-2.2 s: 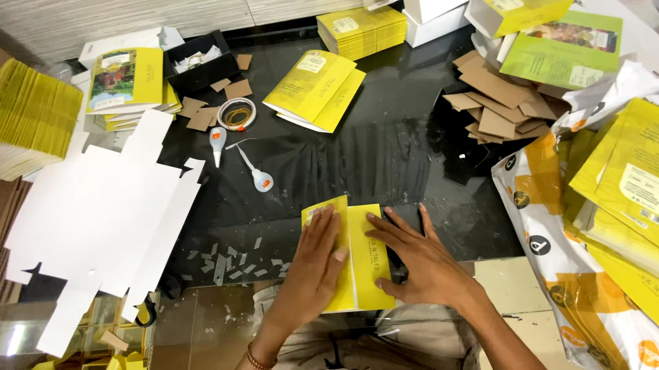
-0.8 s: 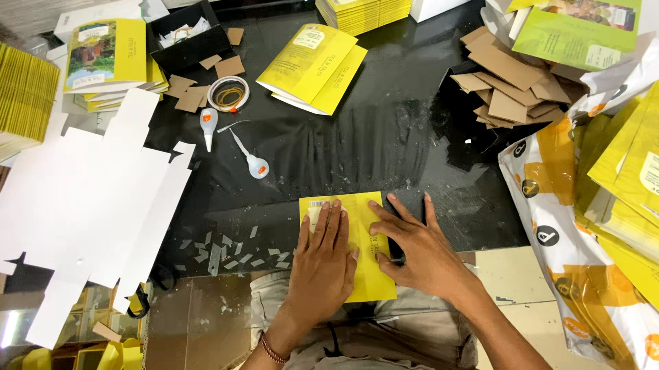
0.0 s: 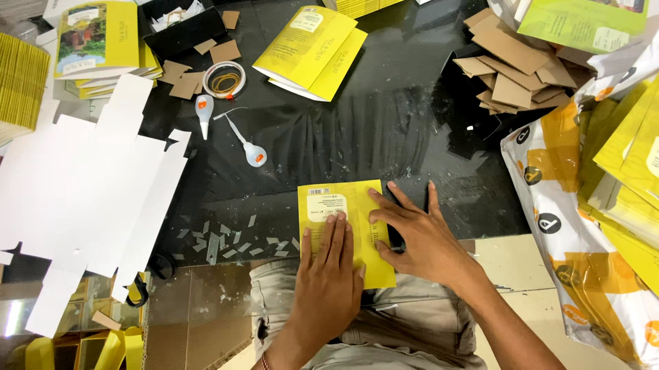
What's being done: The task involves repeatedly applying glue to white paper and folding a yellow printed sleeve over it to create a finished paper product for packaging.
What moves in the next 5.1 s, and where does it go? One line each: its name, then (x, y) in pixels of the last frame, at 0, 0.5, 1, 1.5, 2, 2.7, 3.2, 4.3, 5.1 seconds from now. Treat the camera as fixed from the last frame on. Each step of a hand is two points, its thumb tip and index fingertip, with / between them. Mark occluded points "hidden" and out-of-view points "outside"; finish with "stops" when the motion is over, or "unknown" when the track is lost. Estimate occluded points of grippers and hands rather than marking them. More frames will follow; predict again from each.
yellow printed paper sleeve: (348, 235) (347, 235) (348, 237) (346, 237) (349, 236) (358, 230) (359, 230) (362, 228) (381, 240)
left hand: (364, 266)/(351, 224) (369, 282)/(355, 240) (370, 223)/(356, 190) (327, 235)/(302, 195) (324, 294)/(323, 245) (319, 292)/(345, 257) (345, 304)/(356, 280) (316, 275)/(305, 255) (341, 281)/(303, 234)
right hand: (379, 245)/(373, 227) (376, 244)/(373, 227) (379, 244)/(372, 225) (392, 220)/(385, 195) (358, 192)/(354, 173) (367, 276)/(356, 236) (371, 283)/(353, 248) (397, 209)/(401, 178) (428, 227)/(443, 189)

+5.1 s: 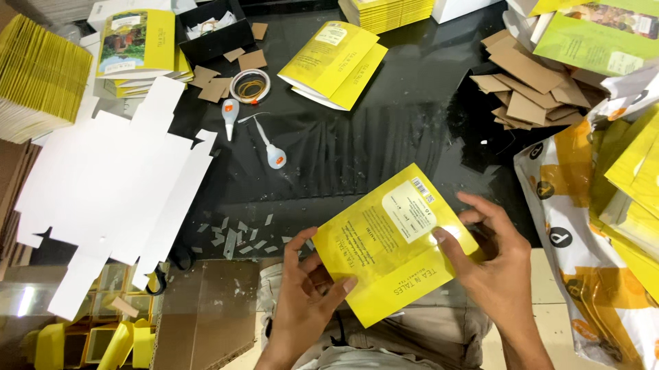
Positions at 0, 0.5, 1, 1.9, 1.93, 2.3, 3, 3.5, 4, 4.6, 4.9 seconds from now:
yellow printed paper sleeve: (393, 245) (388, 248) (357, 233) (372, 85) (366, 77) (324, 57) (320, 64) stops
yellow printed paper sleeve: (638, 170) (638, 170) (638, 170) (638, 170) (638, 170) outside outside (380, 221) (366, 234) (343, 228) (346, 227)
left hand: (353, 280)/(318, 233) (335, 270)/(312, 232) (307, 249)/(282, 227) (351, 121)/(348, 105) (343, 108)/(342, 97) (346, 97)/(322, 78) (396, 127)/(384, 97) (291, 251)/(282, 252) (288, 226)/(281, 211) (296, 223)/(295, 233) (294, 218)/(283, 223)
right hand: (441, 232)/(457, 197) (465, 228)/(466, 202) (435, 205)/(435, 184) (497, 298)/(482, 295) (517, 313)/(499, 309) outside outside (436, 206)/(447, 202) (468, 198)/(460, 171) (376, 203)/(389, 159) (396, 191)/(395, 155)

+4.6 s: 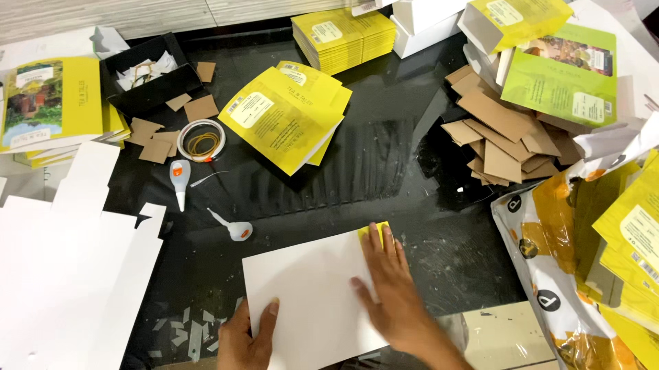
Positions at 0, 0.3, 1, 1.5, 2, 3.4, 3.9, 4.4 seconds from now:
yellow printed paper sleeve: (324, 296) (327, 297) (329, 295) (324, 287) (325, 297) (307, 278) stops
small glue bottle with long thin nozzle: (238, 230) (238, 230) (238, 230) (238, 230) (238, 230) (292, 286) stops
left hand: (273, 304)/(272, 313) (270, 298)/(258, 303) (368, 301)/(376, 266) (366, 298)/(372, 263) (359, 306)/(358, 274) (317, 285)/(312, 279) stops
right hand: (360, 281)/(369, 228) (380, 267)/(376, 228) (401, 314)/(393, 276) (413, 352)/(394, 319) (397, 314)/(374, 283) (378, 289)/(383, 257) stops

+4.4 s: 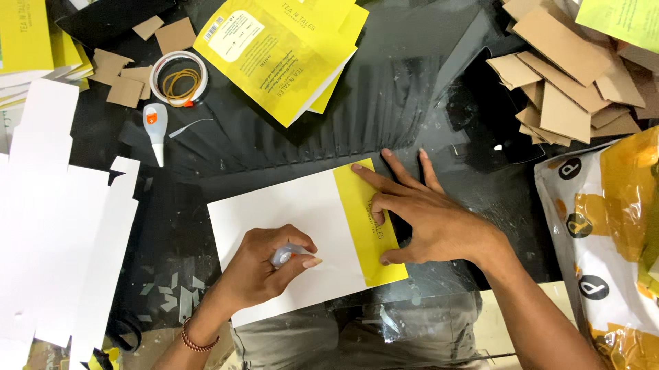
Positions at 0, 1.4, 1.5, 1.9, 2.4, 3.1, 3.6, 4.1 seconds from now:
yellow printed paper sleeve: (307, 243) (307, 243) (307, 243) (307, 244) (308, 244) (308, 258) (308, 266) (309, 270)
small glue bottle with long thin nozzle: (288, 255) (288, 255) (288, 255) (281, 247) (271, 235) (257, 222) (249, 215) (228, 182)
left hand: (316, 259)/(310, 255) (317, 261)/(311, 257) (317, 261)/(311, 257) (310, 247)/(305, 244) (295, 229)/(292, 229) (280, 212)/(279, 214) (270, 201)/(268, 202) (228, 182)/(231, 162)
right hand: (388, 262)/(392, 227) (387, 262)/(394, 228) (387, 262)/(395, 228) (387, 262)/(395, 229) (389, 262)/(392, 229) (387, 268)/(397, 239) (389, 273)/(394, 240) (386, 275)/(393, 246)

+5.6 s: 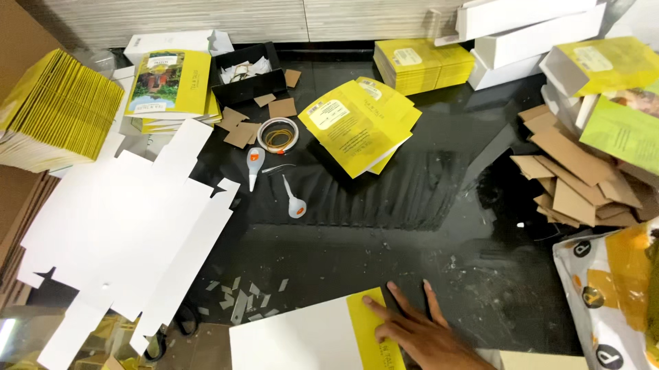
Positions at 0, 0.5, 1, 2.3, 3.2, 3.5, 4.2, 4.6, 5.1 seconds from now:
yellow printed paper sleeve: (317, 339) (351, 305) (394, 307) (381, 291) (379, 298) stops
right hand: outside/(388, 348) (406, 346)/(404, 301) (407, 333)/(399, 266) (410, 335)/(407, 293) (409, 340)/(410, 295) stops

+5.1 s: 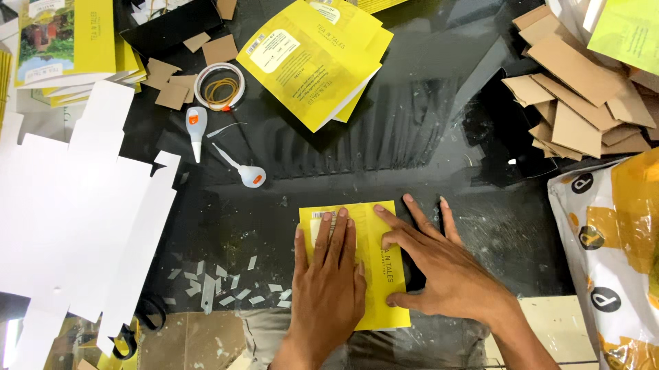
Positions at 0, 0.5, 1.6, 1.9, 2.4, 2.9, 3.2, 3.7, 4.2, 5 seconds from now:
yellow printed paper sleeve: (354, 266) (354, 266) (353, 266) (353, 266) (354, 268) (354, 269) (358, 277) (364, 303) (363, 296) (370, 301)
left hand: (360, 265)/(351, 220) (364, 267)/(351, 222) (375, 323)/(364, 274) (361, 320)/(360, 283) (391, 340)/(371, 280) (381, 266)/(360, 215) (351, 236)/(343, 207) (347, 256)/(331, 251) (324, 269)/(309, 263) (321, 284)/(314, 273)
right hand: (393, 301)/(391, 259) (393, 302)/(390, 258) (391, 302)/(391, 261) (393, 298)/(392, 258) (383, 244)/(375, 204) (383, 247)/(374, 206) (389, 246)/(381, 205) (411, 242)/(387, 227) (403, 261)/(409, 280) (407, 270)/(428, 290)

